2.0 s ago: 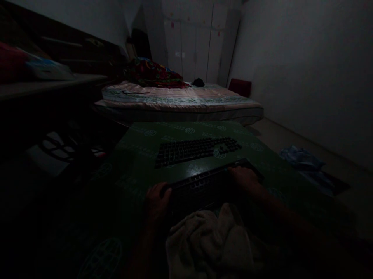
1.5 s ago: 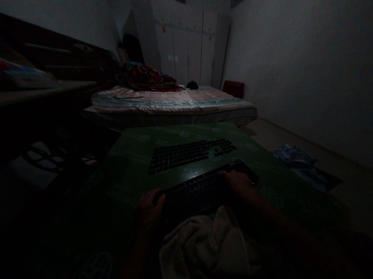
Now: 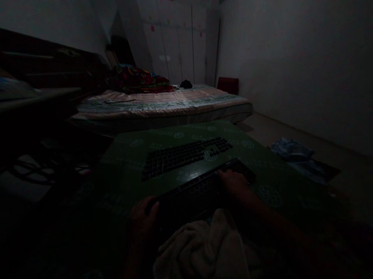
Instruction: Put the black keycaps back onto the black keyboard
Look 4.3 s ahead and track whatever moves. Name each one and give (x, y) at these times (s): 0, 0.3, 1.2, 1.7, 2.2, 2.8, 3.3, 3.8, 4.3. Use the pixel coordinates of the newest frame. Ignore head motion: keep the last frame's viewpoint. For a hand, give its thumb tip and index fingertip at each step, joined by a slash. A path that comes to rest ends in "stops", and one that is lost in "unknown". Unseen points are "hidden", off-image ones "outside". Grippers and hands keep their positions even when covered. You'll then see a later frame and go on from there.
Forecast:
small blue cloth: (217, 174) (220, 180) (216, 177) (214, 177) (215, 178) (214, 181) (215, 179) (216, 180) (213, 183)
right hand: (224, 181)/(221, 177) (226, 187)/(222, 181) (222, 185)/(218, 179) (221, 184)/(217, 179) (221, 186)/(217, 181) (222, 187)/(217, 182) (225, 185)/(218, 179) (227, 184)/(219, 180) (222, 189)/(216, 182)

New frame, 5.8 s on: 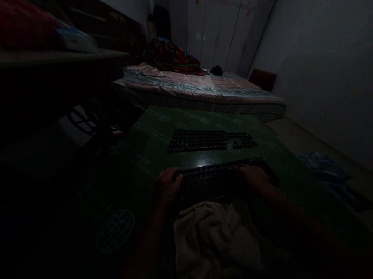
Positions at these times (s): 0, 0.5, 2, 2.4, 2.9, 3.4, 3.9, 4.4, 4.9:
small blue cloth: (232, 170) (225, 168) (228, 171) (227, 171) (223, 169) (222, 169) (221, 170) (223, 173) (225, 171)
right hand: (240, 177)/(234, 173) (235, 177)/(229, 170) (236, 179)/(230, 173) (233, 177)/(228, 173) (233, 177)/(225, 170) (232, 176)/(224, 170) (230, 178)/(224, 173) (232, 179)/(226, 174) (234, 181)/(228, 174)

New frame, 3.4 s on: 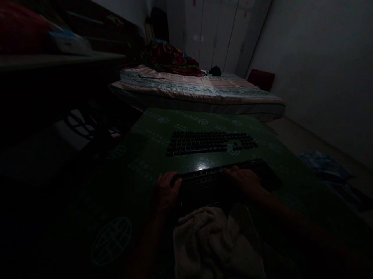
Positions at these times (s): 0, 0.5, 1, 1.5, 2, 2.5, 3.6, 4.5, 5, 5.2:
small blue cloth: (223, 172) (222, 173) (223, 177) (226, 175) (218, 178) (221, 177) (219, 177) (226, 177) (229, 177) (234, 176)

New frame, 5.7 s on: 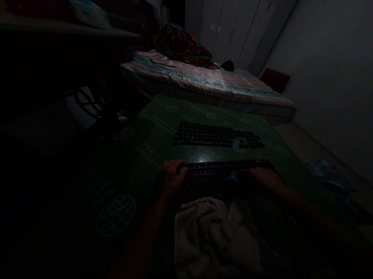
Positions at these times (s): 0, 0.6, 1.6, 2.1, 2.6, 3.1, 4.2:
small blue cloth: (234, 172) (231, 173) (226, 175) (223, 172) (221, 175) (222, 177) (231, 196)
left hand: (185, 168)/(185, 164) (185, 168)/(185, 164) (185, 168)/(185, 164) (185, 168)/(185, 165) (185, 168)/(185, 164) (185, 168)/(185, 164) (219, 190)/(218, 191)

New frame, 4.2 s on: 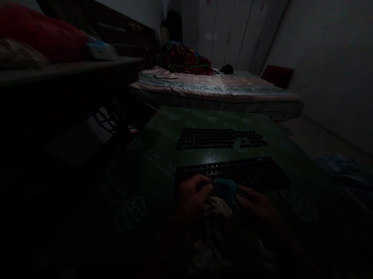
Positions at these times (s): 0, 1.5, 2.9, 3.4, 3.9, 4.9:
small blue cloth: (227, 191) (226, 206) (223, 170) (226, 173) (226, 172) (221, 175)
left hand: (214, 187)/(214, 188) (222, 210)/(229, 204) (183, 169)/(187, 167) stops
right hand: (234, 198)/(226, 188) (231, 213)/(222, 203) (232, 180)/(225, 173) (237, 181)/(228, 174) (236, 182)/(229, 176) (230, 184)/(224, 179)

